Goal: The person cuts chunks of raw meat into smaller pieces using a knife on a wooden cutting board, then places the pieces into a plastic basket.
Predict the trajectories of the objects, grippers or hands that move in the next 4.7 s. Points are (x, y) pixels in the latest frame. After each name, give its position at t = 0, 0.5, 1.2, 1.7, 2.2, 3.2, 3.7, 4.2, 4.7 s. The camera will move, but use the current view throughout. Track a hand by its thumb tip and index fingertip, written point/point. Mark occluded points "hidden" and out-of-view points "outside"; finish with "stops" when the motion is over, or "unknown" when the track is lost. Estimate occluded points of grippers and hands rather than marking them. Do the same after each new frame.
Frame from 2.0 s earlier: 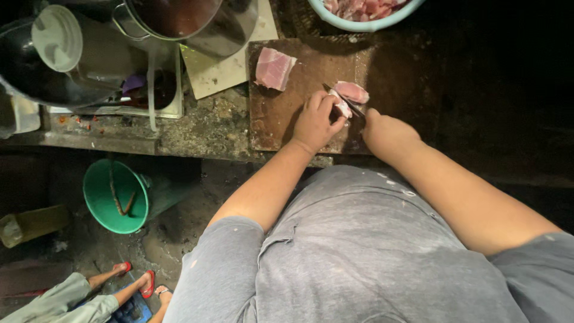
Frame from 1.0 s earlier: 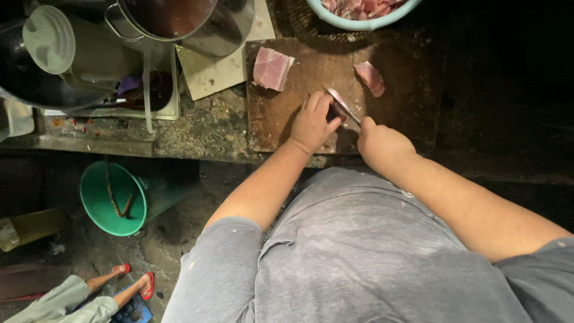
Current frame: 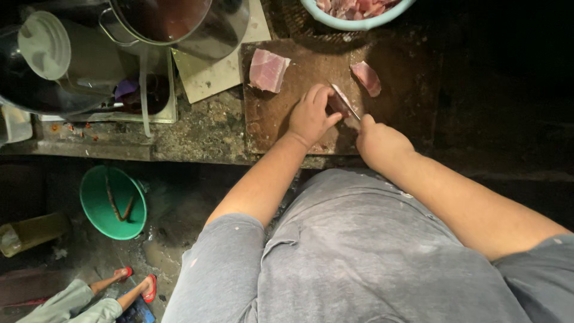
kitchen knife: (348, 106) (356, 90) (328, 91) (328, 88) (371, 130) (358, 123) (338, 104) (366, 138) (364, 122)
thick strip of raw meat: (339, 104) (340, 101) (336, 98) (337, 100) (305, 76) (300, 74) stops
left hand: (342, 116)/(332, 93) (344, 118)/(333, 91) (340, 114)/(330, 93) (340, 114)/(331, 94) (308, 87)/(302, 70) (334, 110)/(331, 106) (334, 109)/(330, 108) (322, 109)/(323, 99) (340, 109)/(336, 107)
right hand: (364, 135)/(371, 132) (369, 126)/(378, 126) (354, 122)/(359, 116) (352, 123)/(357, 117) (395, 152)/(402, 151) (377, 150)/(369, 121) (356, 128)/(347, 99) (390, 163)/(378, 133) (384, 151)/(375, 119)

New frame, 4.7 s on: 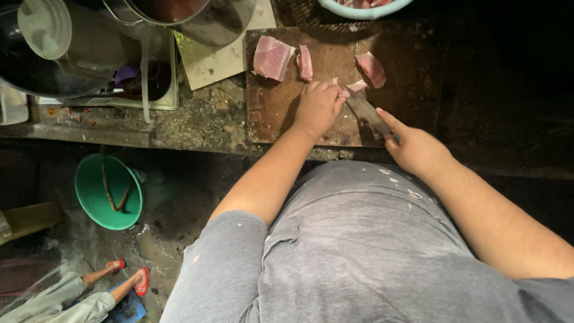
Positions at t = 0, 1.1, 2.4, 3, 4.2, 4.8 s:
kitchen knife: (368, 112) (372, 123) (358, 99) (385, 116) (386, 134) (395, 132)
left hand: (344, 99)/(340, 97) (338, 98)/(340, 82) (346, 98)/(344, 93) (352, 99)/(353, 92) (339, 90)/(347, 82) (326, 99)/(320, 82)
right hand: (386, 141)/(379, 109) (398, 154)/(389, 123) (372, 126)/(365, 90) (399, 149)/(395, 115) (403, 158)/(393, 126) (412, 158)/(406, 128)

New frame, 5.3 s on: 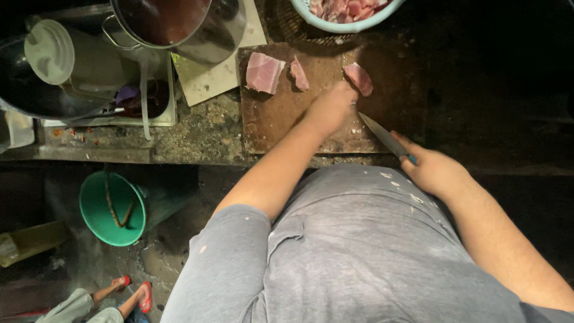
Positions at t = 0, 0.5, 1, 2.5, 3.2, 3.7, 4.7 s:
kitchen knife: (384, 136) (384, 137) (384, 138) (338, 113) (357, 139) (353, 123) (363, 139)
curved slice of raw meat: (359, 78) (359, 78) (357, 87) (334, 100) (336, 101) stops
right hand: (401, 162)/(394, 133) (403, 165)/(396, 135) (402, 164)/(393, 133) (354, 137)/(346, 104) (381, 162)/(370, 131) (377, 151)/(364, 121) (385, 161)/(373, 130)

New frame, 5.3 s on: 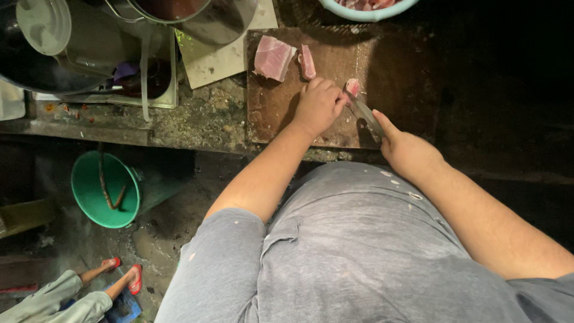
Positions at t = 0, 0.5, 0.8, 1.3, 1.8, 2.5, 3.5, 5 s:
kitchen knife: (364, 113) (354, 105) (382, 136) (376, 117) (351, 89) (383, 114) (390, 132) (394, 140)
curved slice of raw meat: (350, 90) (349, 89) (352, 92) (358, 93) (356, 94) (360, 93) (356, 84) outside
left hand: (344, 101)/(340, 98) (341, 98)/(336, 98) (343, 98)/(342, 90) (352, 107)/(349, 97) (350, 106)/(346, 100) (359, 102)/(356, 96) (340, 82)/(344, 71) outside
right hand: (384, 143)/(377, 109) (370, 131)/(360, 95) (401, 162)/(393, 129) (393, 147)/(387, 112) (372, 122)/(363, 87) (399, 148)/(397, 113) (408, 161)/(399, 128) (413, 166)/(409, 134)

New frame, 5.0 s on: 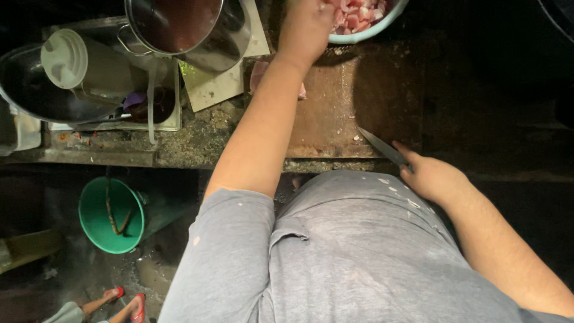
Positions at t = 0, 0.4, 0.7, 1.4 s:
kitchen knife: (383, 147) (382, 132) (379, 129) (359, 124)
thick strip of raw meat: (302, 92) (297, 78) (310, 86) (335, 103)
left hand: (327, 1)/outside (311, 90)/(293, 71) (314, 100)/(311, 84) (326, 114)/(322, 108)
right hand: (403, 171)/(396, 142) (399, 159)/(399, 133) (393, 154)/(395, 134) (378, 151)/(370, 119)

